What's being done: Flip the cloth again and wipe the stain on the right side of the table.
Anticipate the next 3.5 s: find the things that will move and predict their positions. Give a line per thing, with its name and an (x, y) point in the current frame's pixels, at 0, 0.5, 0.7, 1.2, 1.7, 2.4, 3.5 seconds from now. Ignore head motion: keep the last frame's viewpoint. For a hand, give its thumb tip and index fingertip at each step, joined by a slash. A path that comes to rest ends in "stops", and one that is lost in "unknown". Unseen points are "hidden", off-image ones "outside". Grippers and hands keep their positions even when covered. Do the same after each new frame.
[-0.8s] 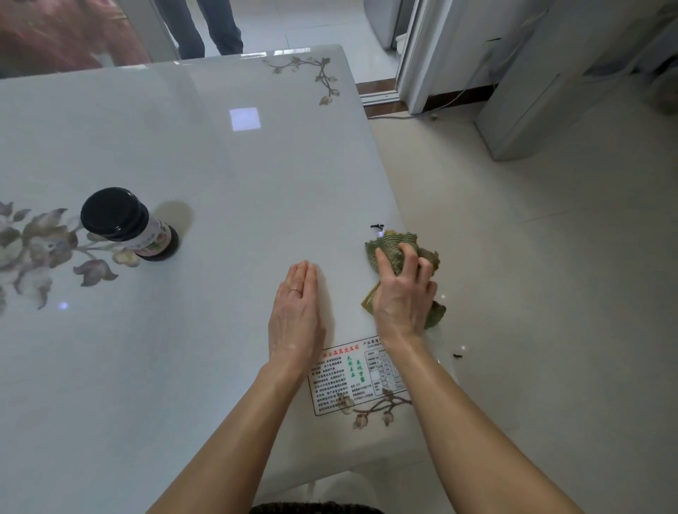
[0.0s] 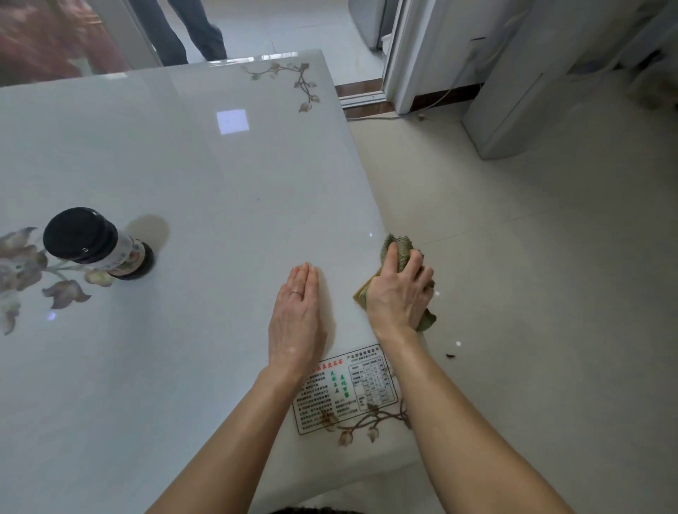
green cleaning cloth: (396, 282) (410, 336) (424, 359) (434, 410) (417, 440) (193, 501) (243, 494)
left hand: (301, 308)/(307, 257) (328, 340)/(323, 281) (317, 345)/(321, 291) (308, 392)/(315, 339) (227, 445)/(240, 389) outside/(75, 478) outside
right hand: (387, 277)/(398, 246) (396, 331)/(416, 301) (410, 353)/(428, 325) (426, 406)/(445, 381) (389, 441)/(425, 420) outside/(157, 488) outside

